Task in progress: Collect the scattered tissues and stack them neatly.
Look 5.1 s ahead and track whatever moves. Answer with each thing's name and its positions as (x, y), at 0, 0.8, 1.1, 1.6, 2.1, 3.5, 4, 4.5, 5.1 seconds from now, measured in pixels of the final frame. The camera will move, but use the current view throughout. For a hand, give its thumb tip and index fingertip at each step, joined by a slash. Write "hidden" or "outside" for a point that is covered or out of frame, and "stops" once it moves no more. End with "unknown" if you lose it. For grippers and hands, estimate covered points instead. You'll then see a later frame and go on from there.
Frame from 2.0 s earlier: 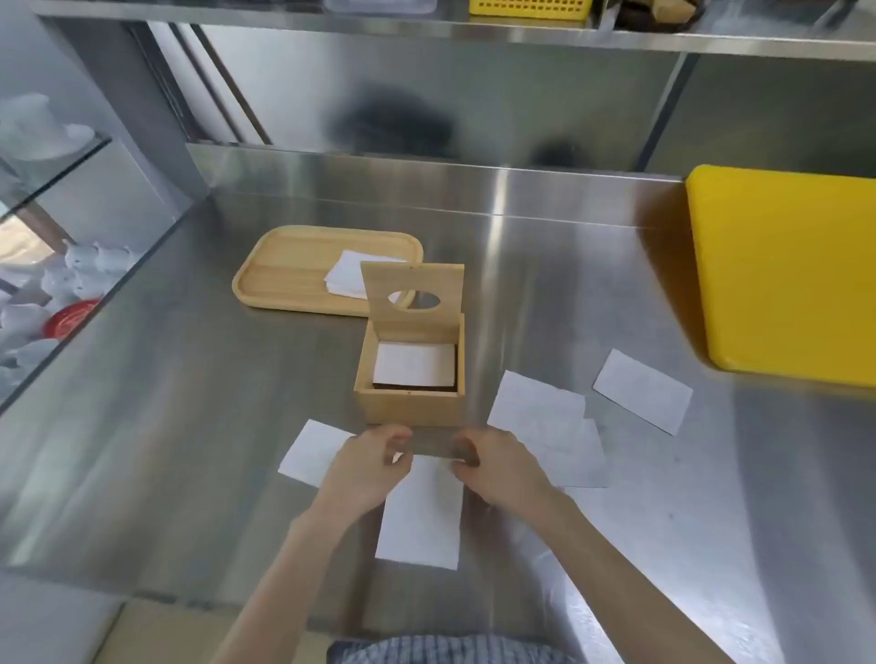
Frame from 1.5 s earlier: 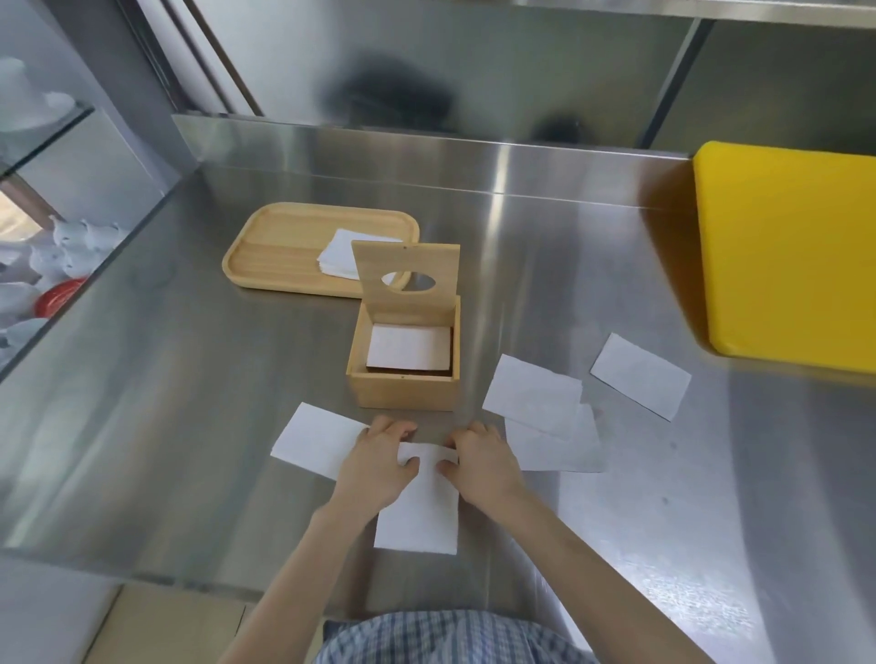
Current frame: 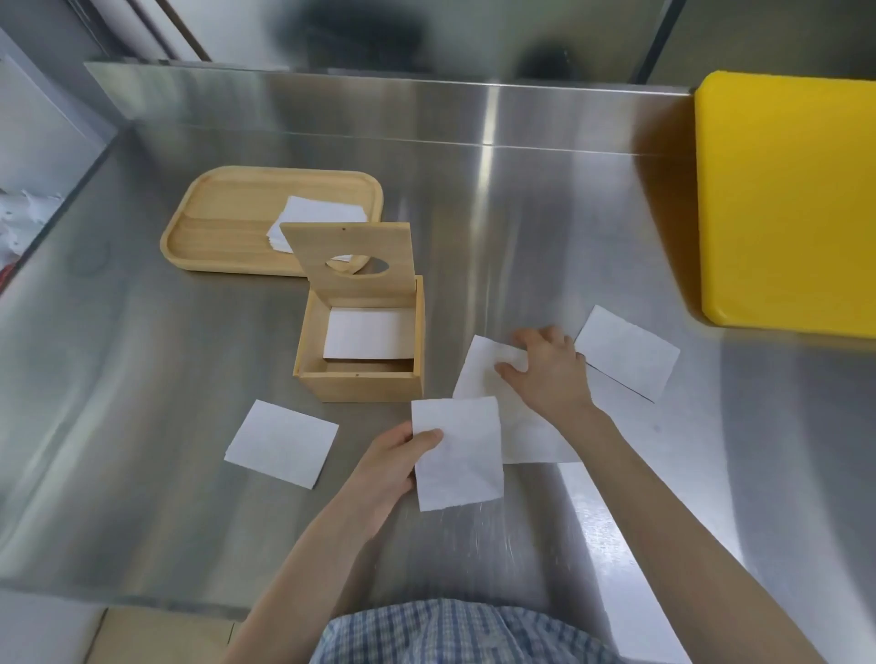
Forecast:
white tissue: (458, 453) (457, 466) (439, 481) hidden hidden hidden hidden hidden hidden
white tissue: (490, 370) (505, 348) (496, 400) (458, 476) (455, 476) (435, 463) hidden hidden hidden
white tissue: (534, 438) (534, 438) (534, 438) (534, 438) (534, 438) (523, 428) (448, 472) (460, 475) (506, 435)
left hand: (440, 429)/(449, 424) (435, 436)/(447, 433) (428, 447)/(448, 446) (417, 442)/(449, 436) (427, 453)/(451, 452) (407, 441)/(420, 440) (412, 443)/(440, 439) (426, 431)/(453, 432) (483, 409)/(501, 413)
right hand: (502, 362)/(517, 336) (518, 348)/(543, 369) (499, 396)/(485, 398) (467, 456)/(461, 459) (466, 449)/(460, 459) (543, 397)/(548, 409) (461, 446)/(453, 447) (479, 451)/(467, 436) (595, 361)/(594, 345)

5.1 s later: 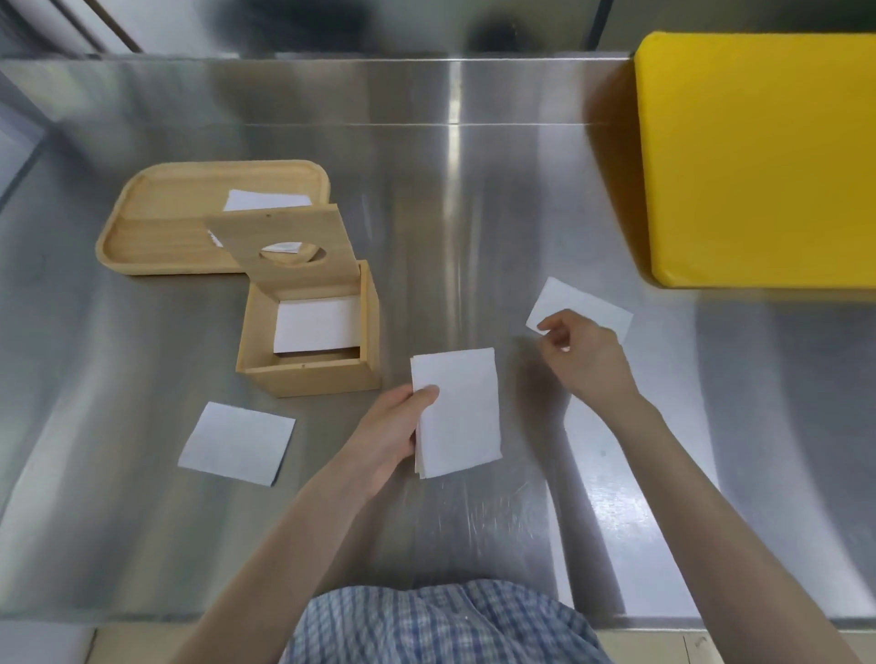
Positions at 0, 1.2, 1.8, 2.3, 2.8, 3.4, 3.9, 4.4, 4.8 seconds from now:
white tissue: (457, 412) (442, 436) hidden hidden hidden hidden hidden hidden hidden
white tissue: (579, 309) (521, 388) (424, 461) (420, 464) (402, 468) (312, 484) (236, 481) (148, 448) (142, 444)
white tissue: (237, 442) (237, 442) (237, 442) (237, 442) (237, 442) (237, 442) (237, 442) (274, 440) (277, 434)
left hand: (435, 389)/(453, 392) (419, 408)/(441, 405) (397, 428)/(432, 423) (402, 444)/(428, 433) (371, 451)/(398, 439) (278, 470)/(317, 446) (211, 462)/(231, 448) (124, 431)/(154, 421) (119, 428)/(150, 419)
right hand: (545, 331)/(545, 316) (507, 363)/(516, 343) (399, 437)/(409, 413) (402, 439)/(414, 408) (415, 432)/(414, 422) (323, 437)/(302, 446) (254, 436)/(245, 439) (240, 426)/(256, 396) (247, 431)/(269, 403)

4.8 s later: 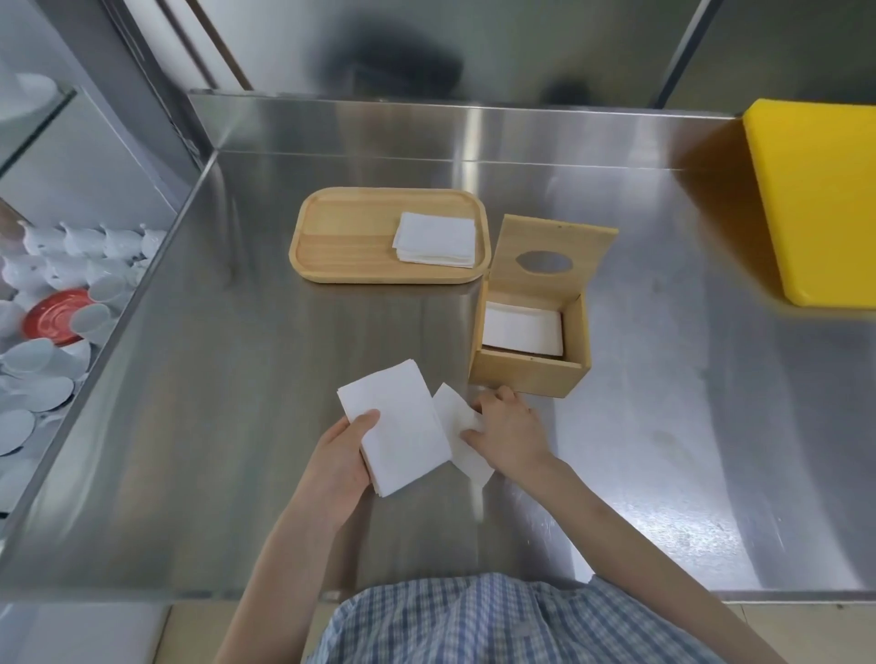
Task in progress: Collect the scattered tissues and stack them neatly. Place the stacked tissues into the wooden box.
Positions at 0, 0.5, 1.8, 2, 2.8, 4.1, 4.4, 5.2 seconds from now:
white tissue: (396, 427) (413, 436) hidden hidden hidden hidden hidden hidden
white tissue: (463, 431) (473, 387) (431, 386) (439, 394) (527, 329) stops
left hand: (381, 411)/(398, 405) (399, 415)/(418, 411) (418, 386)/(432, 360) (420, 390)/(431, 370) (489, 314)/(484, 325) (497, 306)/(501, 285) (510, 333)/(491, 331) (477, 287)/(482, 284)
right hand: (463, 422)/(470, 399) (488, 377)/(490, 380) (460, 419)/(449, 412) (476, 416)/(469, 399) (572, 328)/(583, 311) (564, 316)/(556, 309) (550, 323)/(540, 322) (522, 309)/(510, 282)

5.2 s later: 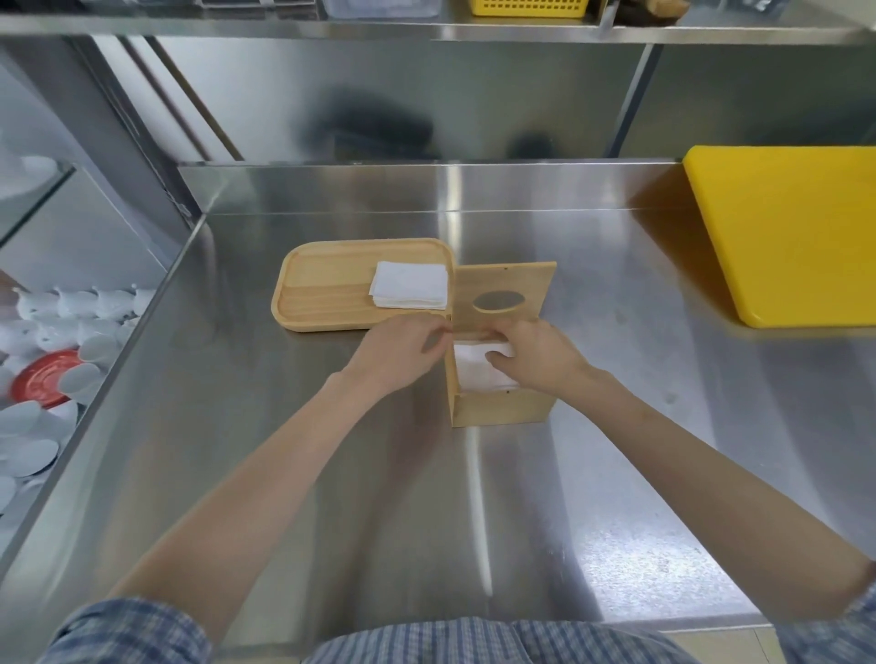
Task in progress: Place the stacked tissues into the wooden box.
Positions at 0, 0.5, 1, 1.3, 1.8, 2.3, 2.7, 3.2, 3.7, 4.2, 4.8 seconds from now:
stack of white tissues: (409, 285) (409, 285) (409, 285) (409, 285) (413, 288) (412, 285) (391, 241) (388, 264) (455, 330) (496, 356) (500, 349)
left hand: (443, 330)/(450, 326) (377, 296)/(379, 290) (363, 266)/(361, 264) (375, 256)/(370, 251) (394, 283)/(376, 269) (393, 284)/(374, 270) (385, 238)/(371, 236) (374, 251)/(381, 255) (433, 311)/(441, 303) (461, 338)/(465, 347) (466, 335)/(452, 320)
right hand: (487, 347)/(476, 323) (417, 322)/(408, 302) (384, 254)/(382, 245) (402, 250)/(403, 236) (418, 290)/(418, 265) (415, 286)/(416, 275) (396, 249)/(396, 236) (399, 272)/(393, 256) (494, 328)/(494, 314) (538, 348)/(535, 353) (537, 342)/(536, 335)

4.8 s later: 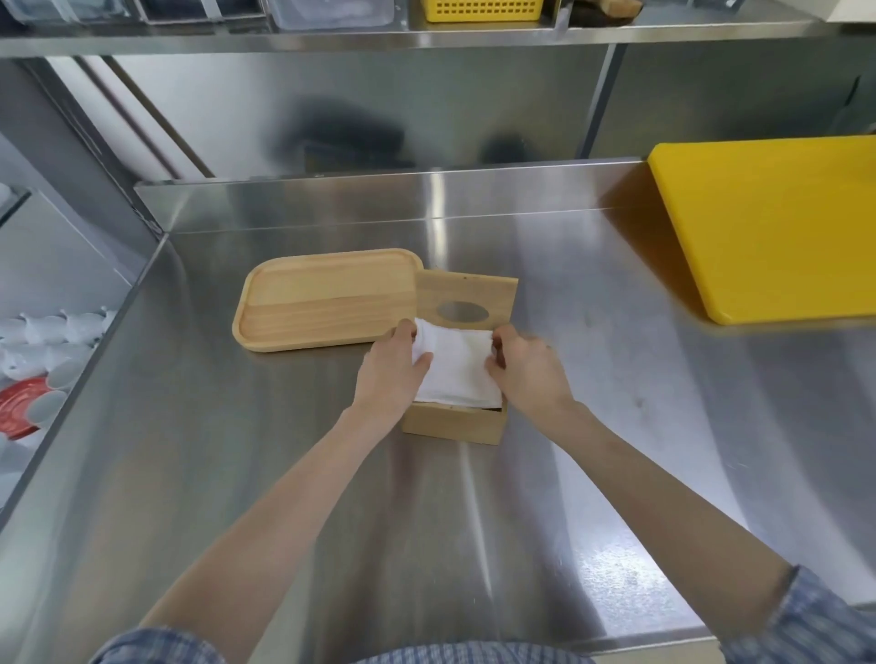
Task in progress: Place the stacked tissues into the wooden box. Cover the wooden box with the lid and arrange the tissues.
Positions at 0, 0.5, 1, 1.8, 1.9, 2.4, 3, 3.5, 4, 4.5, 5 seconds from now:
stack of white tissues: (456, 364) (461, 376) (462, 379) (461, 381) (464, 380) (458, 387) (458, 387) (458, 387) (458, 387) (458, 387) hidden
wooden lid with oval hole: (464, 307) (464, 307) (464, 307) (464, 307) (464, 307) (458, 310) (459, 315) (460, 351) (459, 369) stops
left hand: (424, 350)/(411, 335) (430, 362)/(425, 345) (442, 365)/(437, 346) (445, 384)/(427, 373) (449, 381)/(436, 369) (437, 296)/(428, 256) (422, 289)/(434, 281) (434, 363)/(446, 346) (424, 420)/(439, 397) (432, 413)/(437, 384) (423, 372)/(402, 367)
right hand: (497, 353)/(497, 345) (503, 361)/(493, 347) (489, 366)/(474, 350) (491, 378)/(482, 365) (492, 373)/(475, 356) (494, 294)/(479, 257) (493, 276)/(476, 270) (504, 356)/(490, 348) (502, 415)/(487, 400) (497, 415)/(488, 403) (465, 363)/(456, 358)

